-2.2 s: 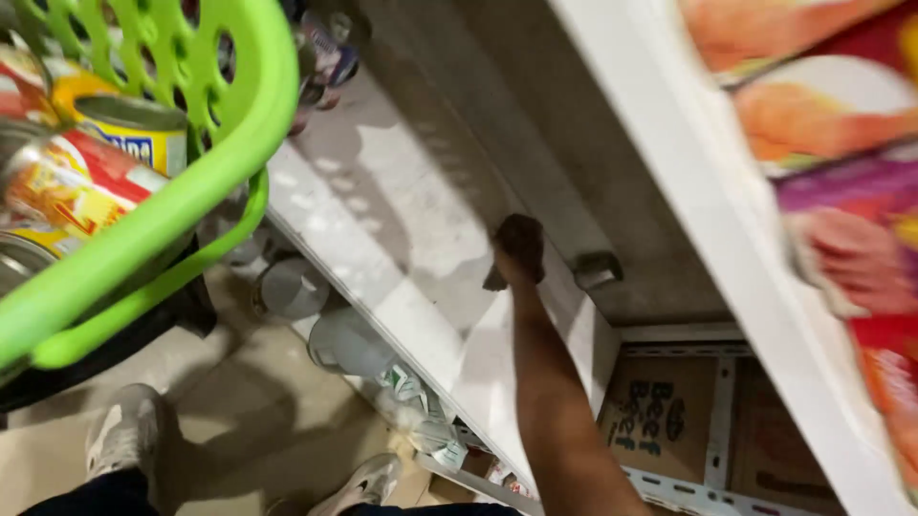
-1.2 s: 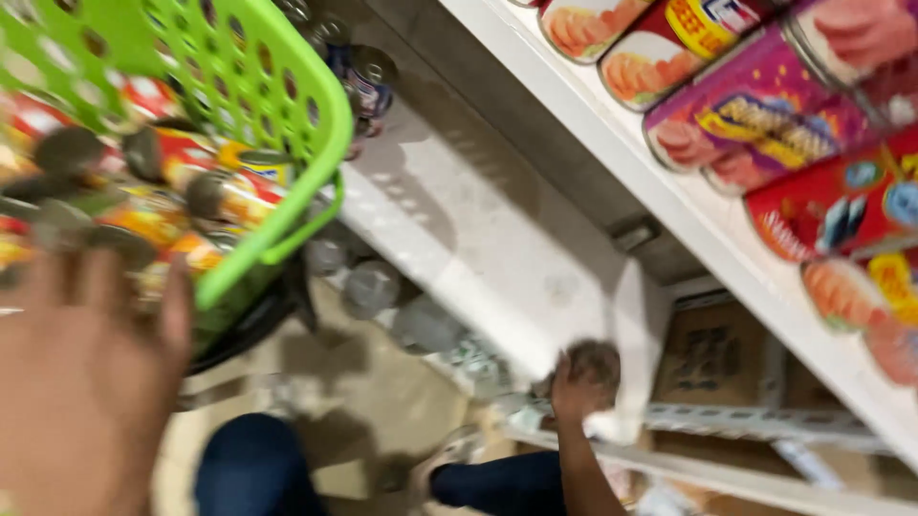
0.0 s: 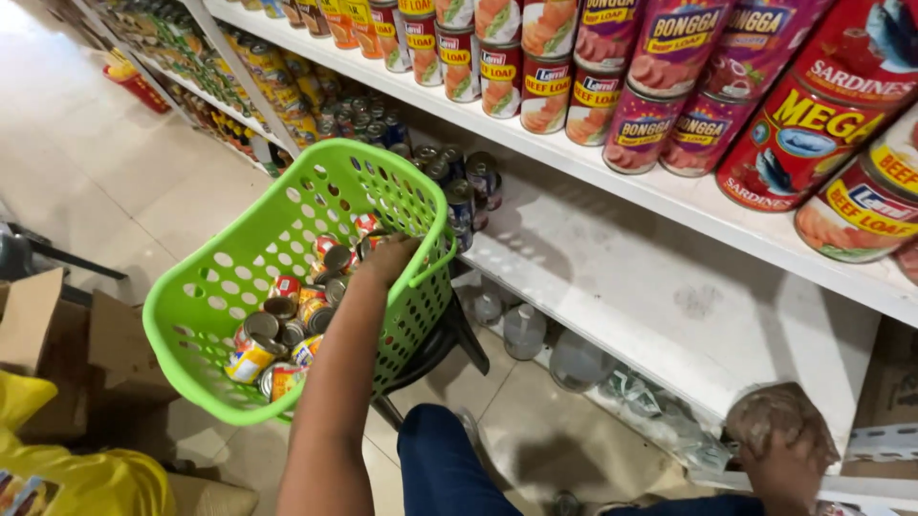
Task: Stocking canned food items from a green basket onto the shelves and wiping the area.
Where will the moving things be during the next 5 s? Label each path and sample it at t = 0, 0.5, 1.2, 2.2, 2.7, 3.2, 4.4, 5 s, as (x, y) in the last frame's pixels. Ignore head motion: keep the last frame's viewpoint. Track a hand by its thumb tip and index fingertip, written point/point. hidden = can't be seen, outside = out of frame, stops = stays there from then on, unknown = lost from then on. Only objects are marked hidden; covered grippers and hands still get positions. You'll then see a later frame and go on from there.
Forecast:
gray-brown cleaning rag: (775, 420) (678, 387) (641, 401) (677, 389) (633, 400) (706, 378) (635, 432) (648, 438)
small red-orange can: hidden (358, 211) (566, 414) (592, 414) (623, 428) (610, 455) (598, 426) (615, 446)
left hand: (412, 256)/(417, 245) (385, 222)/(339, 200) (595, 440)/(569, 391) (614, 450)/(594, 395) (637, 470)/(629, 400) (629, 499)/(624, 437) (629, 466)/(612, 429) (631, 482)/(620, 439)
right hand: (742, 445)/(778, 408) (678, 409)/(688, 375) (642, 404)/(634, 385) (736, 418)/(683, 378) (678, 388)/(611, 375) (750, 364)/(735, 346) (638, 422)/(631, 432) (623, 433)/(625, 431)

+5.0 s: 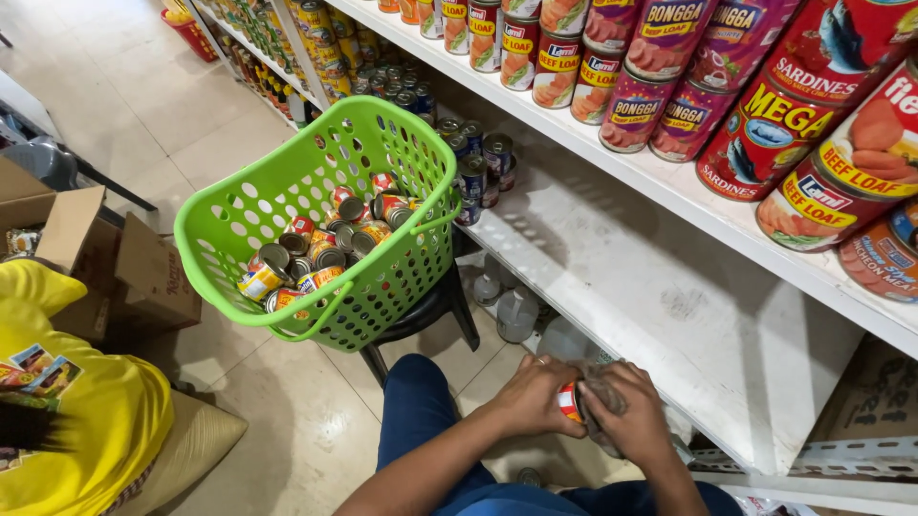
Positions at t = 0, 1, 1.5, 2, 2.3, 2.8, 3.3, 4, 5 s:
gray-brown cleaning rag: (604, 401) (592, 385) (607, 385) (604, 381) (577, 407) (589, 426) (688, 432) (664, 439) (561, 412)
small red-orange can: (572, 401) (566, 372) (535, 327) (547, 341) (572, 379) (594, 382) (727, 399) (746, 403) (746, 403)
left hand: (580, 433)/(578, 397) (563, 357)/(584, 371) (497, 296)/(543, 307) (539, 292)/(557, 304) (566, 352)/(554, 358) (609, 384)/(597, 369) (520, 376)/(512, 341) (368, 285)/(333, 256) (353, 288)/(337, 288)
right hand: (581, 393)/(585, 393) (604, 370)/(586, 369) (605, 347)/(621, 332) (576, 378)/(604, 319) (555, 395)/(574, 356) (575, 403)/(606, 365) (706, 401)/(760, 393) (681, 412)/(720, 412) (554, 377)/(559, 372)

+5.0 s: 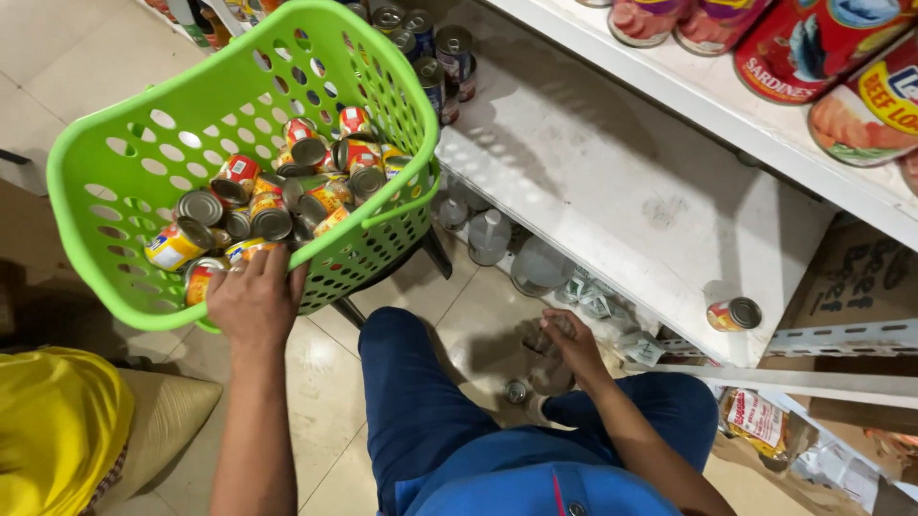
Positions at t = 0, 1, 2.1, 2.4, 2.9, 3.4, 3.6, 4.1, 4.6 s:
gray-brown cleaning rag: (548, 351) (543, 366) (540, 286) (593, 281) (593, 364) (573, 385) (576, 386) (581, 382) (578, 393)
small red-orange can: hidden hidden (513, 286) (571, 322) (589, 324) (737, 303) (756, 307) (747, 305) (736, 310)
left hand: (301, 256)/(280, 259) (304, 172)/(283, 175) (523, 304)/(529, 287) (572, 360)/(566, 301) (595, 342)/(587, 296) (731, 332)/(732, 284) (743, 333)/(751, 290) (727, 329)/(746, 287) (717, 334)/(728, 292)
right hand: (538, 318)/(542, 310) (525, 335)/(527, 324) (514, 294)/(532, 257) (609, 262)/(605, 247) (604, 325)/(597, 327) (600, 347)/(577, 360) (604, 348)/(578, 357) (603, 356)/(577, 360) (594, 356)/(569, 361)

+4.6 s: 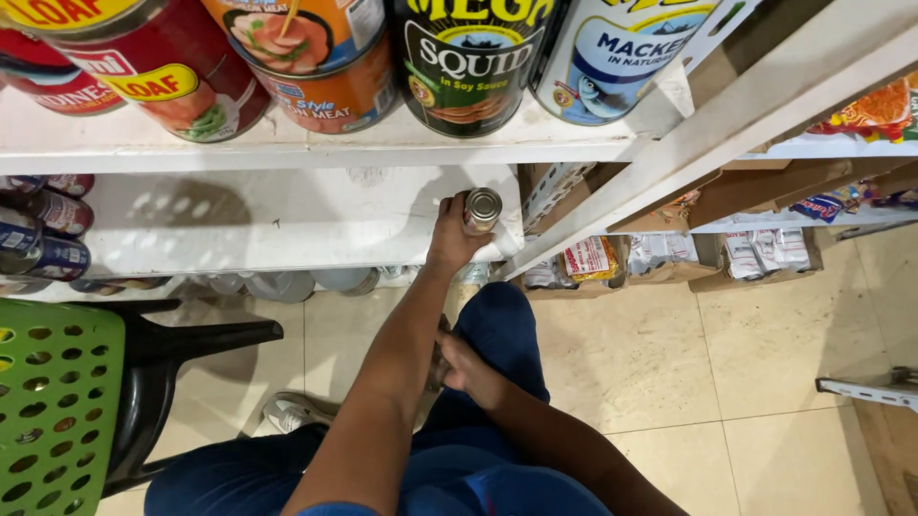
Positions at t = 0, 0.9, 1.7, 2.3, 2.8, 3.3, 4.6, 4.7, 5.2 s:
gray-brown cleaning rag: (438, 358) (423, 361) (426, 360) (429, 357) (426, 365) (452, 357) (325, 326) (260, 341) (263, 344)
small yellow can with blue logo: hidden hidden hidden hidden hidden hidden outside (101, 423) (246, 382)
left hand: (491, 235)/(473, 195) (482, 237)/(492, 193) (473, 232)/(489, 184) (477, 239)/(474, 166) (430, 286)/(420, 243) outside (118, 433)/(19, 392) (203, 410)/(127, 360) (306, 380)/(254, 344)
right hand: (423, 321)/(419, 335) (420, 317)/(426, 332) (419, 320)/(421, 333) (422, 321)/(414, 332) (437, 332)/(424, 335) (449, 321)/(443, 328) (333, 339)/(332, 312) (270, 384)/(253, 325) (251, 385)/(252, 354)

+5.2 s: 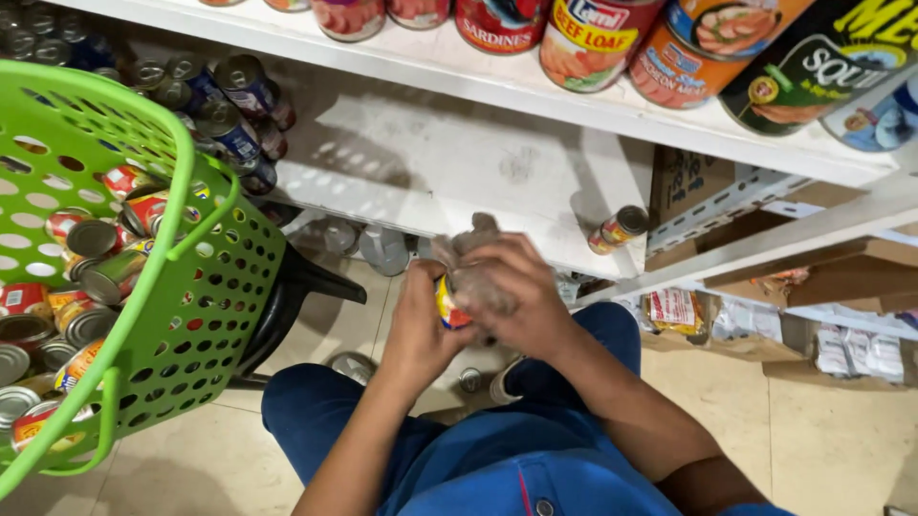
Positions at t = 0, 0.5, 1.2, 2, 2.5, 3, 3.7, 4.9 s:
gray-brown cleaning rag: (476, 272) (533, 273) (504, 294) (498, 390) (509, 379) (525, 361) (508, 320) (493, 282)
small yellow can with blue logo: (453, 301) (436, 277) (485, 340) (548, 236) (571, 250) stops
left hand: (477, 320)/(445, 276) (399, 263)/(429, 263) (461, 321)/(490, 341) (566, 257)/(541, 230) (519, 288)/(507, 253) (3, 348)/outside (28, 335)/outside (483, 342)/(438, 297)
right hand: (459, 303)/(462, 280) (567, 269)/(532, 261) (490, 281)/(501, 278) (476, 375)/(478, 363) (505, 343)/(494, 348) (526, 330)/(521, 331) (526, 289)/(509, 287) (464, 287)/(471, 276)

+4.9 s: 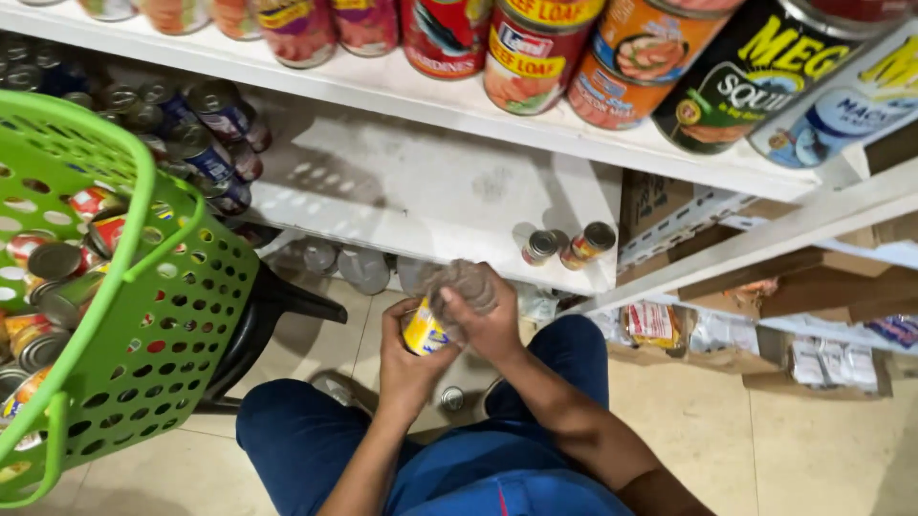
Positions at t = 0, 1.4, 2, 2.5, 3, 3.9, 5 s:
gray-brown cleaning rag: (465, 288) (473, 376) (484, 382) (525, 335) (515, 330) (518, 331) (511, 352)
small yellow can with blue logo: (427, 328) (547, 229) (544, 233) (577, 246) (550, 241) (534, 237) (553, 229)
left hand: (459, 347)/(415, 305) (562, 254)/(556, 208) (548, 257)/(550, 211) (562, 291)/(567, 223) (551, 262)/(551, 225) (537, 261)/(531, 228) (22, 285)/outside
right hand: (437, 293)/(444, 282) (469, 374)/(469, 351) (466, 368)/(475, 354) (518, 339)/(523, 317) (513, 334)/(520, 308) (512, 334)/(516, 314) (506, 349)/(506, 323)

